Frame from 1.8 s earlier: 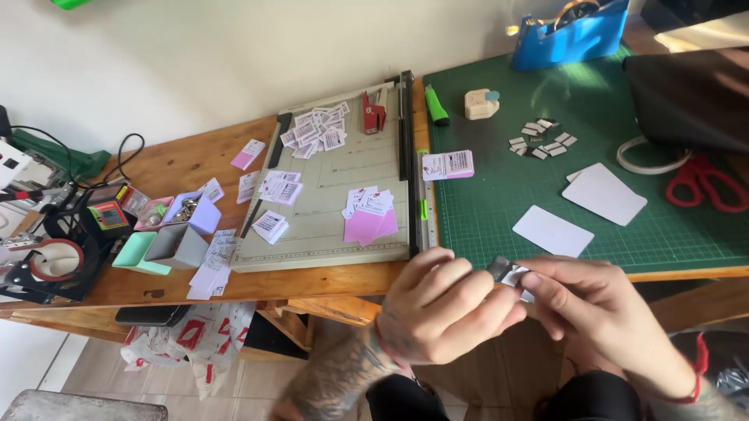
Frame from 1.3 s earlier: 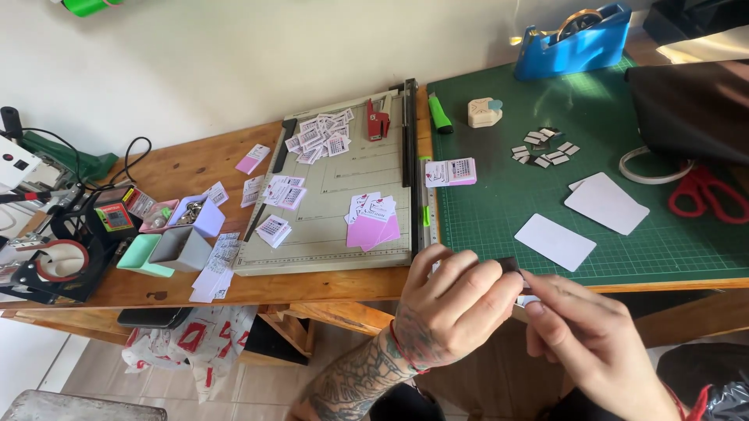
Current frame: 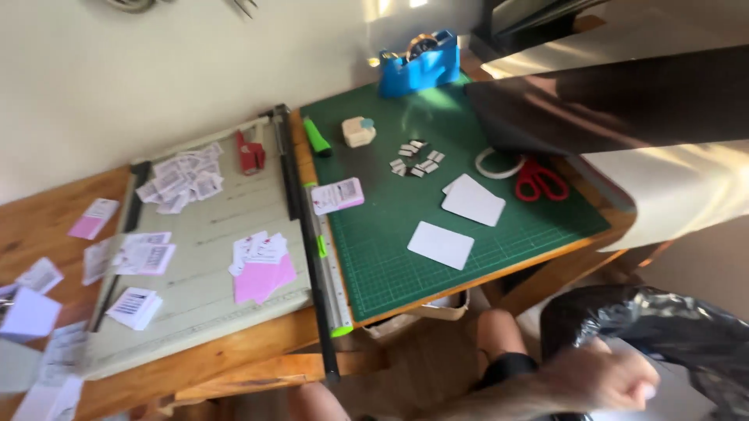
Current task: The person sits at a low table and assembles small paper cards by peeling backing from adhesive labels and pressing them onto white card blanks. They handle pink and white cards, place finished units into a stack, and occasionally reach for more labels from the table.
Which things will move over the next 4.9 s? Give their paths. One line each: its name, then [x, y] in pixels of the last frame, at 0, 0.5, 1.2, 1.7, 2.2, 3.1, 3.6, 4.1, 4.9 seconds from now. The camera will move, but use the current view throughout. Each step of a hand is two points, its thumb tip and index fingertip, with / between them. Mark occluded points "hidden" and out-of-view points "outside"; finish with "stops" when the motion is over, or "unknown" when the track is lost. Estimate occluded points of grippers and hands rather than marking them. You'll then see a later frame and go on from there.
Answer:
white-backed calendar card: [440, 244] [440, 244] [440, 244] [435, 242] [431, 244] [429, 291] outside hidden hidden
white-backed calendar card: [473, 201] [473, 201] [473, 201] [473, 201] [473, 201] [473, 201] [473, 201] [473, 201] [489, 182]
left hand: [643, 391]/[643, 392] [443, 265]/[449, 267] [397, 257]/[401, 244] [416, 264]/[422, 243] [416, 267]/[419, 249] [422, 329]/[394, 258] outside [115, 243]/[102, 237] [310, 238]/[312, 215]

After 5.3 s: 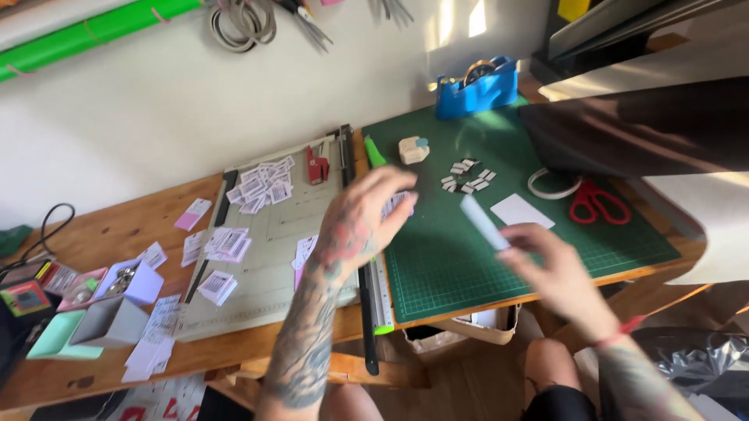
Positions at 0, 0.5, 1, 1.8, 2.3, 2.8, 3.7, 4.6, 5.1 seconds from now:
white-backed calendar card: [483, 222] [441, 260] stops
small black adhesive magnet: hidden hidden hidden [502, 279] [522, 310] [538, 310] [520, 300] [523, 285] [543, 252]
left hand: [414, 197]/[417, 183] [442, 174]/[446, 168] [439, 189]/[436, 180] [495, 264]/[491, 260] [509, 299]/[499, 305] [545, 328]/[533, 316] [507, 303]/[504, 304] [512, 288]/[506, 291] [481, 232]/[504, 214]
right hand: [503, 257]/[500, 237] [483, 258]/[486, 245] [487, 257]/[492, 240] [530, 266]/[523, 255] [546, 308]/[529, 317] [546, 314]/[529, 322] [522, 310]/[516, 311] [529, 283]/[546, 325] [548, 260]/[539, 250]

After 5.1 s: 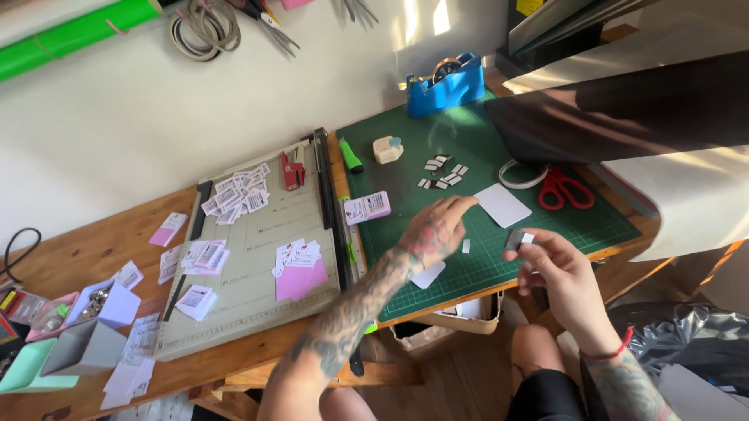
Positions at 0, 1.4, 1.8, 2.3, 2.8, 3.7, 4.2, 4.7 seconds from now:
white-backed calendar card: [427, 272] [427, 272] [427, 272] [427, 272] [427, 272] [427, 272] [372, 268] [374, 267]
small black adhesive magnet: [520, 240] [497, 251] [497, 255] [502, 305] [460, 278] [415, 249] stops
small white backing strip: [528, 237] hidden hidden [466, 303] hidden hidden hidden hidden
left hand: [460, 224]/[480, 205] [497, 267]/[494, 266] [498, 271]/[494, 272] [488, 303]/[491, 307] [469, 251]/[464, 248] [376, 253]/[387, 247] [400, 272]/[409, 263] [408, 281]/[415, 271]
right hand: [524, 247]/[515, 238] [506, 285]/[500, 267] [507, 287]/[498, 271] [512, 305]/[504, 288] [628, 276]/[632, 273] [421, 244]/[423, 243] [419, 245]/[422, 242] [433, 239]/[415, 239]

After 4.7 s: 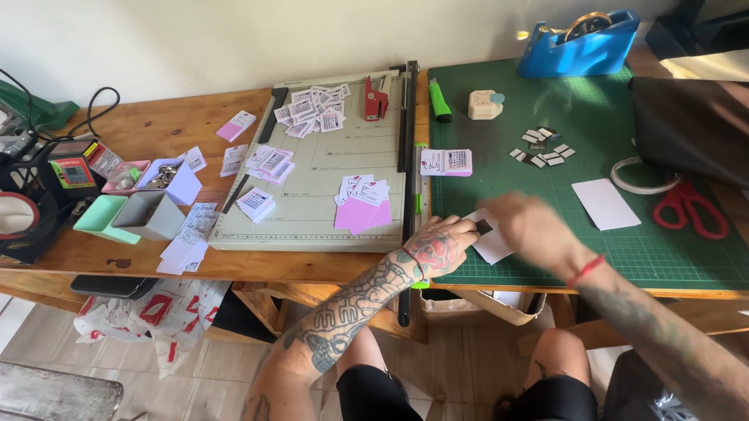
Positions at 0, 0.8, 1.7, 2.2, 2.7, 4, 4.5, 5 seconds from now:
white-backed calendar card: [490, 239] [514, 288] outside hidden hidden hidden hidden hidden
white-backed calendar card: [446, 161] [446, 161] [446, 161] [446, 161] [446, 161] [446, 161] [441, 160] [458, 184]
small black adhesive magnet: [483, 227] [487, 277] hidden hidden hidden hidden hidden hidden
left hand: [462, 253]/[472, 245] [453, 235]/[473, 224] [447, 254]/[459, 249] [455, 251]/[465, 247] [459, 259]/[468, 255] [459, 238]/[470, 230] [446, 172]/[455, 147] [469, 193]/[461, 153]
right hand: [509, 219]/[487, 214] [498, 299]/[501, 289] outside unknown

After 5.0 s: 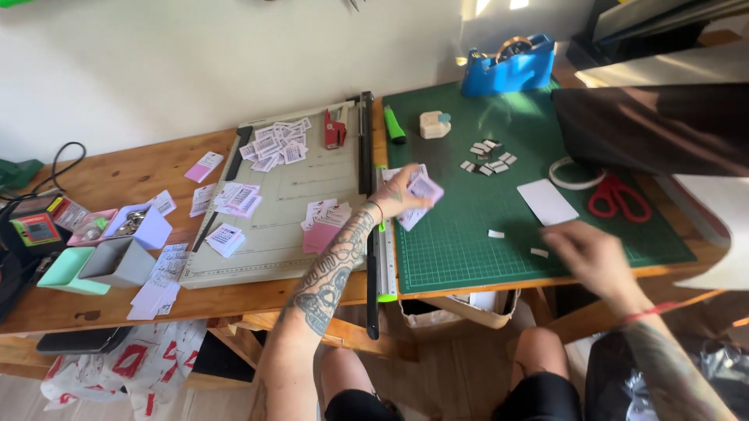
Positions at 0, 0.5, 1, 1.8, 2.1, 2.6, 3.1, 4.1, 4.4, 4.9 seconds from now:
white-backed calendar card: [418, 195] [456, 216] [427, 223] stops
small black adhesive magnet: [468, 166] [468, 166] [468, 166] [465, 169] [467, 183] [498, 246] stops
left hand: [430, 204]/[420, 168] [446, 232]/[446, 225] [502, 268]/[514, 259] [456, 170]/[466, 165] [460, 182]/[461, 192] [488, 233]/[493, 236] [499, 243]/[501, 242] [504, 241]/[500, 246] [495, 240]/[502, 248] [496, 246]/[495, 243]
right hand: [550, 241]/[543, 233] [528, 265]/[517, 248] [533, 281]/[536, 250] unknown

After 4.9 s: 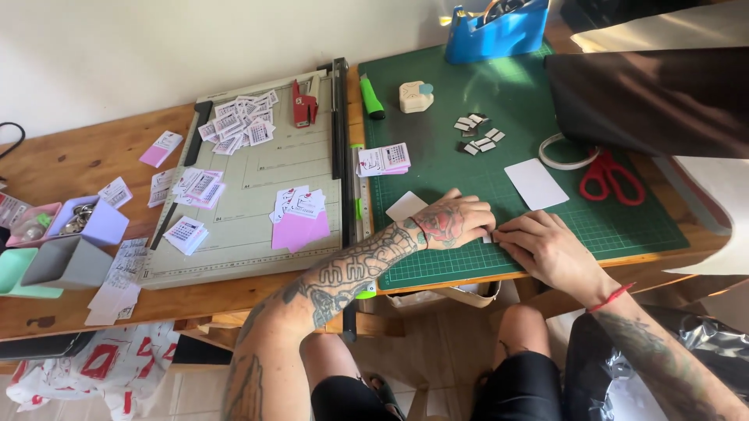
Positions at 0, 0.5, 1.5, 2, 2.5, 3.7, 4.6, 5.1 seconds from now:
small black adhesive magnet: [490, 237] [492, 239] [499, 245] [490, 293] [487, 291] [512, 308] [518, 331] [517, 333]
left hand: [485, 235]/[483, 232] [485, 236]/[480, 233] outside [484, 300]/[492, 306] [475, 300]/[473, 304] [508, 329]/[506, 321] [503, 322]/[502, 332] [506, 327]/[501, 336]
right hand: [501, 245]/[501, 241] [501, 245]/[502, 240] [505, 245]/[501, 240] [507, 298]/[500, 289] [509, 289]/[501, 285] [523, 320]/[522, 316] [524, 336]/[525, 328] [535, 335]/[526, 332]

